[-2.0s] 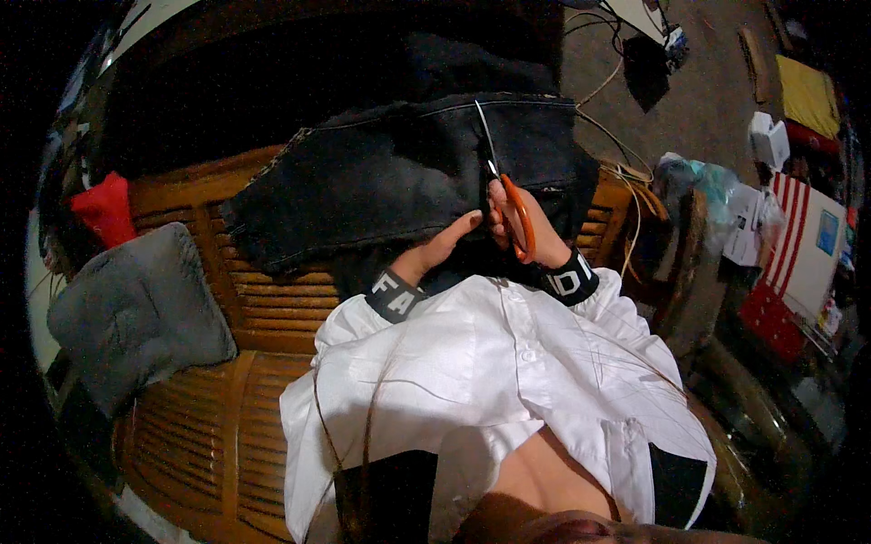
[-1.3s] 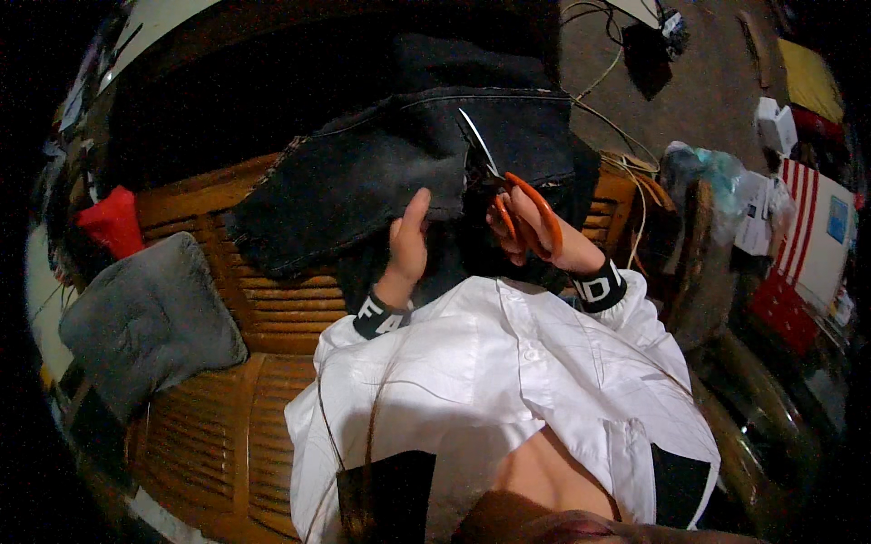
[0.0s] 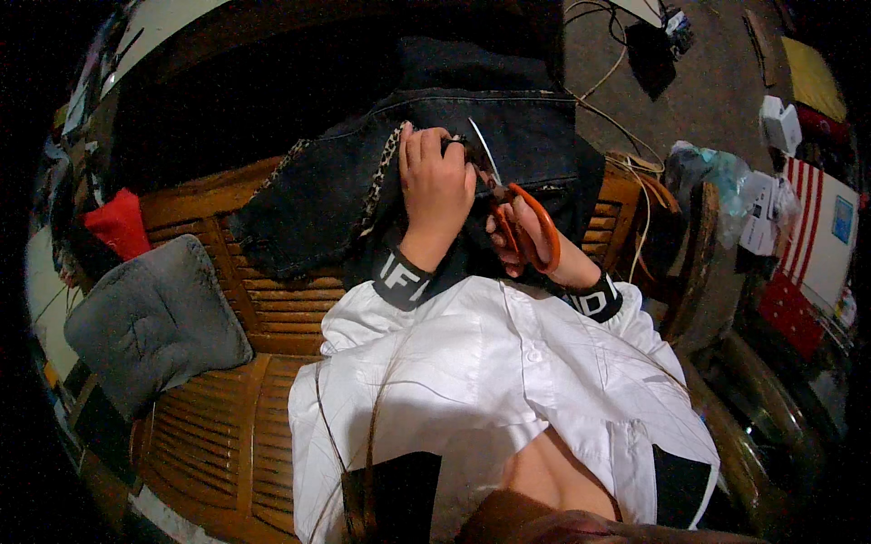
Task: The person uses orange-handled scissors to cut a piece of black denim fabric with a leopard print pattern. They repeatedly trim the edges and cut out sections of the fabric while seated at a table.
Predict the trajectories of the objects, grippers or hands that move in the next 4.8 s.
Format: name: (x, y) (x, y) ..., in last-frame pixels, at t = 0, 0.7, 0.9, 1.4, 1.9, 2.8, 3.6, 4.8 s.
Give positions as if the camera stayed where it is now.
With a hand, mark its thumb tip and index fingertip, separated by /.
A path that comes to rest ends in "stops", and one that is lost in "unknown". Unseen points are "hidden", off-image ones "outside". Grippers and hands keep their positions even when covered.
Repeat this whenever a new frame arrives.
orange-handled scissors: (505, 194) (491, 178) (493, 181) (503, 174) (507, 182) (508, 174) (496, 182) (500, 171)
large black denim piece with leopard lining: (388, 180) (381, 182) (384, 182) (377, 184) (380, 182) (378, 192) (357, 186) (367, 186)
left hand: (465, 164)/(460, 148) (468, 178)/(468, 166) (470, 179)/(467, 167) (476, 184)/(478, 176) (483, 183)/(479, 177) (489, 212)/(485, 207) (432, 173)/(421, 161) (464, 169)/(465, 153)
right hand: (514, 197)/(493, 230) (487, 188)/(488, 206) (482, 193)/(485, 213) (495, 183)/(490, 203) (494, 190)/(495, 213) (501, 177)/(498, 205) (488, 189)/(489, 220) (501, 169)/(486, 204)

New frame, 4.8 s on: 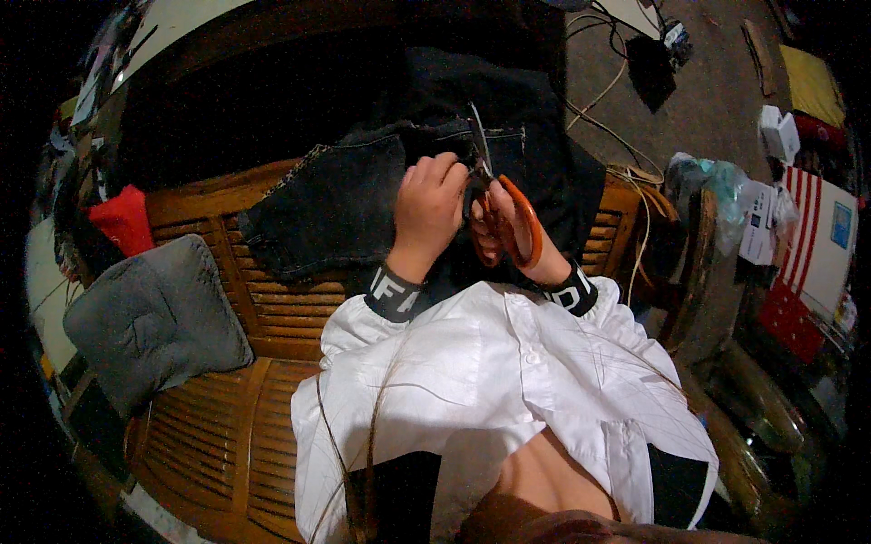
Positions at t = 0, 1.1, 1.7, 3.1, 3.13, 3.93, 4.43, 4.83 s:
orange-handled scissors: (495, 186) (509, 191) (503, 196) (546, 161) (545, 163) (551, 165) (549, 164) (543, 167)
large black denim piece with leopard lining: (370, 199) (365, 204) (367, 202) (456, 188) stops
left hand: (462, 184)/(463, 169) (470, 222)/(483, 208) (471, 213)/(474, 199) unknown
right hand: (496, 185)/(481, 217) (504, 189)/(492, 219) (495, 195)/(493, 230) (532, 162)/(521, 174) (533, 163)/(522, 176) (538, 163)/(530, 184) (536, 166)/(525, 181) (528, 170)/(520, 186)

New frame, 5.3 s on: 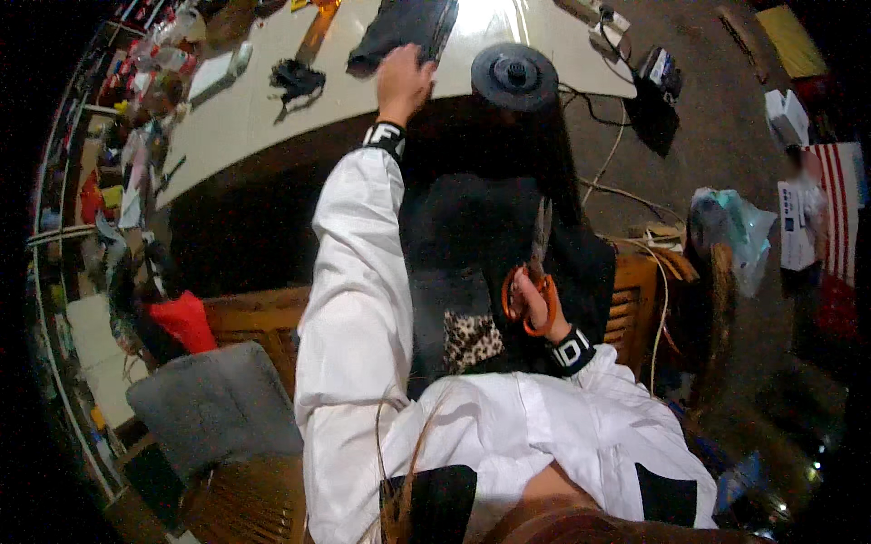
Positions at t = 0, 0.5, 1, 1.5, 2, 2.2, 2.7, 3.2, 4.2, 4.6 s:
orange-handled scissors: (533, 269) (532, 267) (511, 288) (519, 287) (539, 271) (563, 252) (590, 324) (491, 366) (471, 367) (471, 367)
large black denim piece with leopard lining: (442, 320) (402, 322) (393, 323) (401, 321) (413, 323) (421, 314) (390, 313) (380, 317) stops
left hand: (427, 59)/(401, 39) (367, 273)/(367, 264) (378, 351)/(388, 343) (436, 329)/(450, 315) (430, 336)/(442, 319) (419, 334)/(425, 317) (439, 335)/(446, 323) (440, 330)/(446, 327) (433, 336)/(437, 334) (437, 334)/(444, 337)
right hand: (521, 273)/(517, 290) (498, 282)/(504, 285) (480, 310)/(502, 288) (488, 304)/(502, 293) (504, 287)/(513, 270) (528, 266)/(540, 245) (563, 320)/(565, 320) (494, 366)/(483, 381) (465, 389)/(477, 389) (457, 389)/(470, 386)

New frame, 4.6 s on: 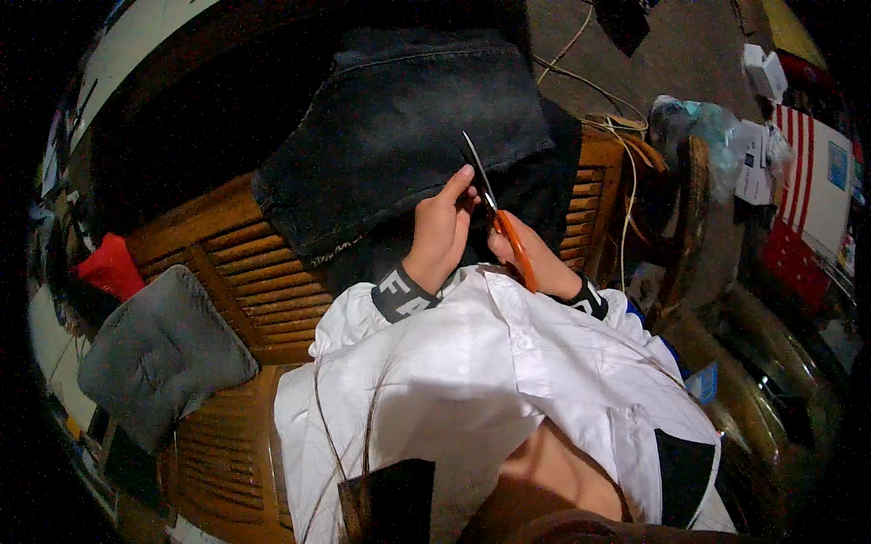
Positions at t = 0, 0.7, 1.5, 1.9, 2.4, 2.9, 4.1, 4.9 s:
orange-handled scissors: (498, 214) (495, 211) (495, 205) (497, 193) (505, 197) (505, 196) (503, 194) (500, 175)
left hand: (464, 170)/(470, 176) (463, 166)/(469, 170) (466, 165)/(473, 173) (468, 167)/(477, 175) (470, 165)/(481, 163) (470, 163)/(481, 163) (471, 161)/(489, 164) (472, 159)/(497, 144)
right hand: (485, 238)/(493, 239) (482, 227)/(496, 232) (482, 219)/(496, 228) (476, 210)/(496, 211) (490, 228)/(497, 216) (500, 221)/(501, 231) (491, 207)/(493, 228) (487, 187)/(488, 200)

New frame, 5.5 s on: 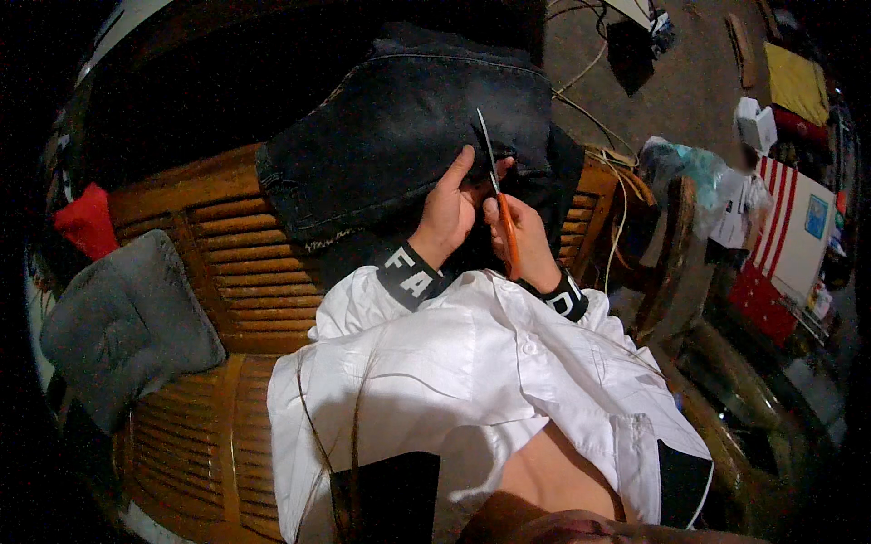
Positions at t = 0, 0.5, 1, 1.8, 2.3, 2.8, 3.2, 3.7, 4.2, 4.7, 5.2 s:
orange-handled scissors: (498, 193) (498, 193) (498, 185) (502, 181) (499, 184) (497, 180) (499, 186) (498, 201) (505, 201) (492, 178) (494, 175)
left hand: (465, 149)/(490, 148) (466, 151)/(494, 145) (473, 162)/(509, 157) (476, 176)/(502, 181) (477, 183)/(496, 184) (470, 188)/(489, 191) (471, 190)/(489, 192) (454, 198)/(461, 202) (455, 160)/(462, 127) (468, 161)/(472, 145) (470, 161)/(476, 149)
right hand: (485, 206)/(484, 217) (491, 219)/(488, 214) (489, 200)/(488, 213) (490, 190)/(485, 203) (487, 193)/(483, 208) (487, 187)/(482, 205) (485, 192)/(485, 212) (496, 215)/(486, 224) (505, 211)/(492, 228) (487, 190)/(480, 210) (482, 185)/(481, 203)

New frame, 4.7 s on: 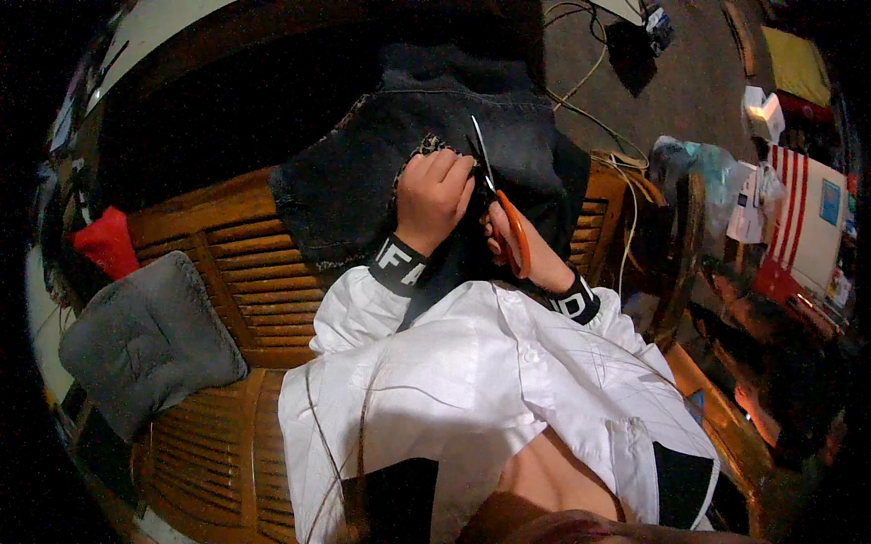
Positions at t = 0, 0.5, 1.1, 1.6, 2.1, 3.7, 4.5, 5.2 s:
orange-handled scissors: (495, 193) (497, 190) (495, 194) (498, 186) (492, 183) (490, 178) (493, 173) (495, 173)
left hand: (470, 178)/(472, 162) (472, 178)/(477, 166) (473, 161)/(476, 146) (473, 170)/(481, 156) (468, 151)/(468, 139) (474, 152)/(466, 154) (476, 158)/(471, 152) (461, 159)/(460, 144)
right hand: (491, 206)/(485, 227) (485, 202)/(486, 219) (481, 206)/(488, 220) (484, 196)/(487, 217) (484, 209)/(491, 215) (480, 191)/(484, 212) (483, 184)/(489, 208) (496, 175)/(493, 207)

